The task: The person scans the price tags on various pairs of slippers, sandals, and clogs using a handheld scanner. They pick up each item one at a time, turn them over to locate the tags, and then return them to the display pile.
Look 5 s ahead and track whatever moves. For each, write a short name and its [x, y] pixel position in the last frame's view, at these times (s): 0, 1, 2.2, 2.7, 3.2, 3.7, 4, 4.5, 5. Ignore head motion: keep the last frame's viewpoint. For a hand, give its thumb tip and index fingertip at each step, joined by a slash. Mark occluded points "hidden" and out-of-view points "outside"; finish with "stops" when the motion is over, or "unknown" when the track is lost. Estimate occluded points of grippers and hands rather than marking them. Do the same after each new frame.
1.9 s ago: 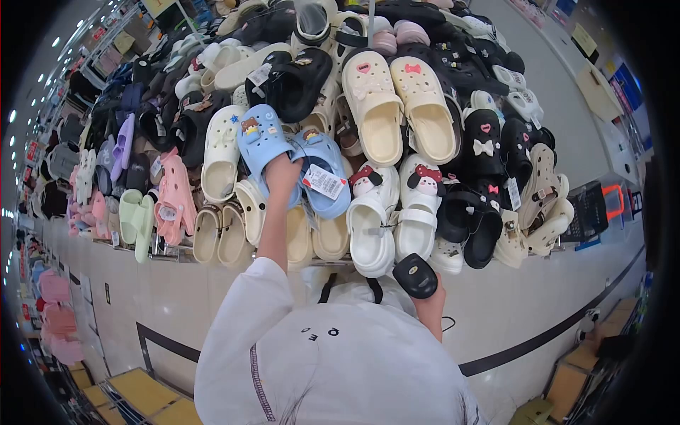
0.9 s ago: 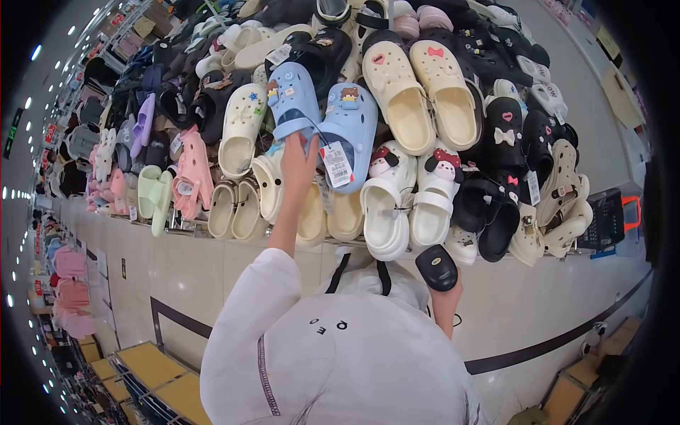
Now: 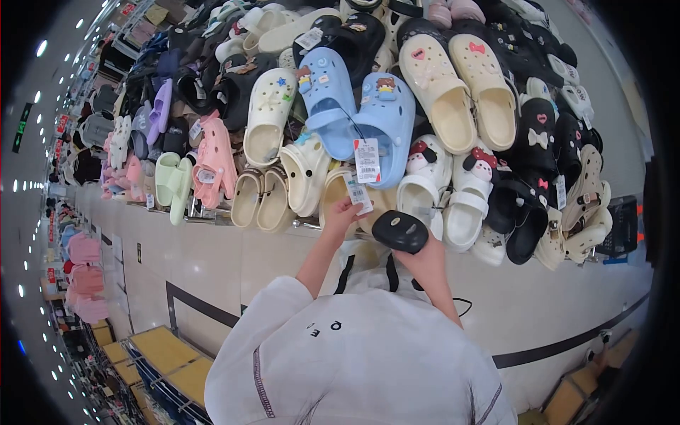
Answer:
black handheld barcode scanner: [401, 232] [363, 215] [310, 217] [230, 203] [201, 193] [204, 194] [201, 210] [243, 230] [263, 237]
left hand: [361, 205]/[365, 198] [291, 189]/[296, 180] [201, 178]/[204, 180] [187, 195]/[191, 197] [191, 201]/[196, 202] [196, 203]/[199, 204] [202, 208]/[204, 208] [208, 206]/[193, 195] [227, 212]/[215, 196]
right hand: [397, 251]/[409, 231] [349, 226]/[368, 213] [303, 229]/[316, 214] [232, 219]/[235, 198] [210, 202]/[206, 182] [216, 199]/[206, 183] [211, 216]/[203, 198] [249, 241]/[250, 222] [268, 253]/[270, 229]

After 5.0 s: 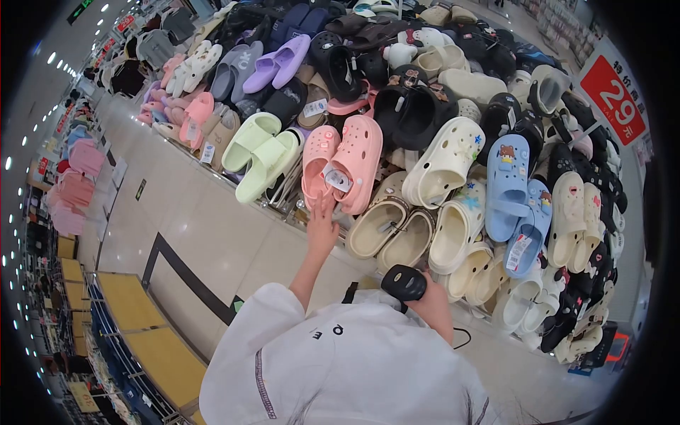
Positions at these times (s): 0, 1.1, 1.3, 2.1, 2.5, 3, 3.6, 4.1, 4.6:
black handheld barcode scanner: [404, 283] [346, 320] [312, 296] [220, 203] [209, 159] [207, 155] [188, 130] [180, 133] [180, 146]
left hand: [335, 225]/[331, 201] [294, 345]/[295, 346] [282, 319]/[282, 318] [198, 202]/[200, 200] [206, 158]/[207, 159] [185, 136]/[185, 136] [191, 137]/[194, 138] [171, 125]/[175, 122] [189, 127]/[192, 120]
right hand: [405, 301]/[416, 278] [350, 334]/[357, 318] [315, 309]/[322, 293] [218, 215]/[225, 200] [203, 168]/[215, 160] [199, 162]/[213, 156] [181, 136]/[190, 133] [173, 139]/[183, 135] [172, 150]/[182, 149]

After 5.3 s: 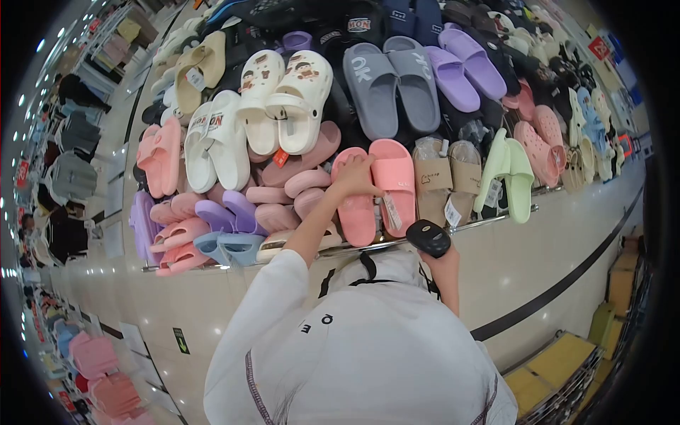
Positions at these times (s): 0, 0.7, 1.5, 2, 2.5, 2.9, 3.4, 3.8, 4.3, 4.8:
black handheld barcode scanner: [428, 238] [463, 220] [468, 233] [464, 228] [434, 230] [382, 247] [291, 271] [249, 273] [237, 263] [238, 265]
pair of coral pink slides: [374, 189] [308, 199] [369, 177] [376, 189] [371, 188] stops
left hand: [378, 200]/[373, 159] [340, 179]/[325, 144] [378, 185]/[377, 146] [382, 200]/[380, 169] [339, 255]/[330, 235] [290, 257]/[276, 247] [235, 262]/[234, 259] [227, 268]/[232, 267] [227, 269]/[232, 267] [230, 274]/[234, 270]
right hand: [420, 254]/[434, 238] [451, 230]/[460, 226] [457, 245]/[464, 241] [456, 243]/[463, 232] [432, 246]/[434, 230] [379, 265]/[384, 246] [291, 285]/[297, 264] [253, 286]/[255, 265] [239, 278]/[245, 259] [242, 280]/[243, 258]

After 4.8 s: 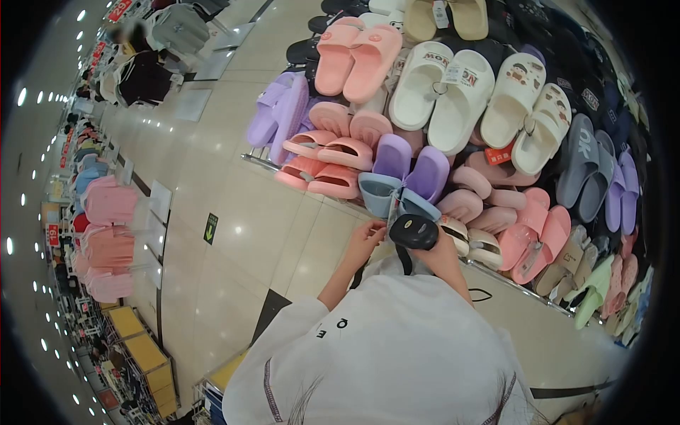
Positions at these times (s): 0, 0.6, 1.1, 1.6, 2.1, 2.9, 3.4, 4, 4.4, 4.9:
black handheld barcode scanner: [413, 233] [416, 227] [407, 209] [386, 210] [373, 200] [345, 190] [275, 146] [261, 139] [278, 141] [268, 139]
pair of lavender slides with bear decorations: [277, 116] [277, 116] [278, 112] [284, 114] [284, 114] [249, 109] [244, 119] [246, 125] [243, 140] [238, 143]
left hand: [383, 231]/[386, 227] [327, 231]/[325, 224] [273, 144]/[272, 141] [297, 132]/[289, 128] [273, 126]/[266, 120] [243, 117]/[246, 108] [249, 115]/[254, 109] [236, 139]/[244, 134] [230, 132]/[241, 127] [226, 140]/[242, 137]
right hand: [412, 251]/[422, 228] [415, 244]/[425, 223] [401, 222]/[416, 204] [371, 214]/[384, 212] [356, 208]/[375, 201] [330, 200]/[350, 190] [262, 161]/[280, 138] [246, 155]/[266, 131] [268, 152]/[283, 134] [257, 151]/[273, 131]

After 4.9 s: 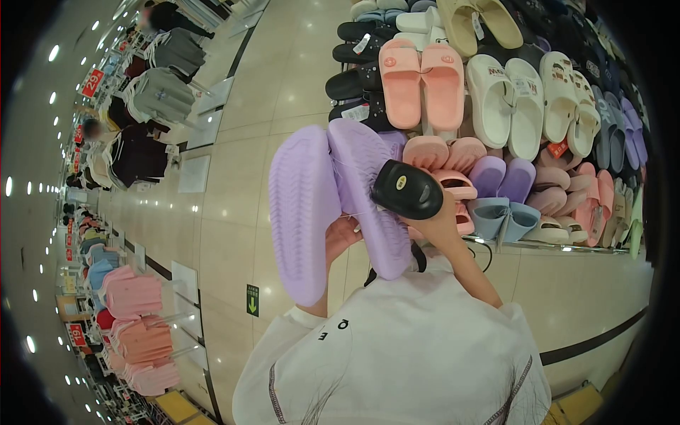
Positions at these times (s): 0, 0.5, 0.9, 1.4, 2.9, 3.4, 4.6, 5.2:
black handheld barcode scanner: [407, 191] [413, 166] [429, 179] [418, 191] [533, 236] [581, 231] [567, 146] [580, 211]
pair of lavender slides with bear decorations: [336, 204] [334, 214] [332, 219] [312, 216] [358, 154] [354, 157] stops
left hand: [321, 204]/[345, 196] [322, 212]/[348, 211] [312, 217]/[337, 208] [294, 225]/[317, 215] [360, 151]/[354, 146] [518, 89]/[505, 92] [525, 113]/[511, 102] [574, 245]/[569, 212]
right hand: [395, 210]/[409, 181] [402, 187]/[408, 163] [423, 199]/[430, 172] [417, 206]/[426, 179] [524, 246]/[539, 233] [574, 239]/[583, 229] [565, 161]/[566, 147] [579, 227]/[583, 211]

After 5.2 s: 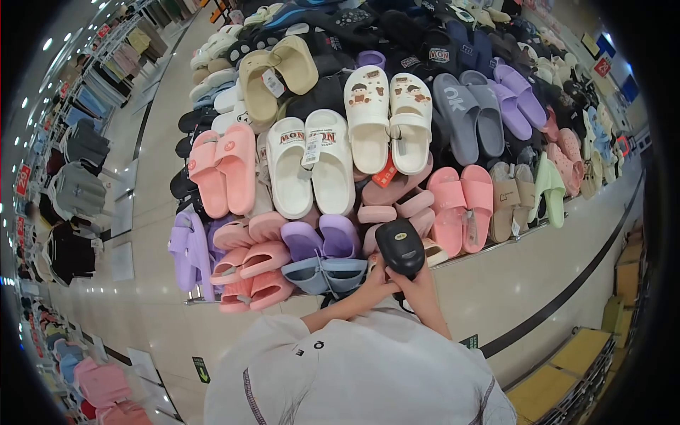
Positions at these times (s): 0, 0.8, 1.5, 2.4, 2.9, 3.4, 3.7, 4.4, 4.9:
black handheld barcode scanner: [401, 248] [370, 258] [468, 239] [504, 200] [487, 221] [468, 244] [463, 258] [515, 266] [564, 250]
pair of white cartoon-print clogs: [389, 119] [389, 119] [389, 119] [369, 142] [360, 137] [366, 136] [359, 143] [383, 108] [432, 110]
left hand: [403, 285]/[394, 249] [390, 283]/[392, 273] [391, 201]/[386, 191] [374, 144]/[362, 136] [349, 161]/[340, 153] [328, 160]/[322, 152] [330, 155]/[325, 147] [389, 112]/[371, 120] [453, 156]/[436, 154]
right hand: [389, 273]/[403, 247] [375, 301]/[383, 267] [450, 264]/[453, 256] [501, 225]/[499, 210] [492, 255]/[485, 236] [475, 282]/[468, 264] [464, 296]/[461, 274] [503, 290]/[504, 282] [557, 268]/[557, 265]

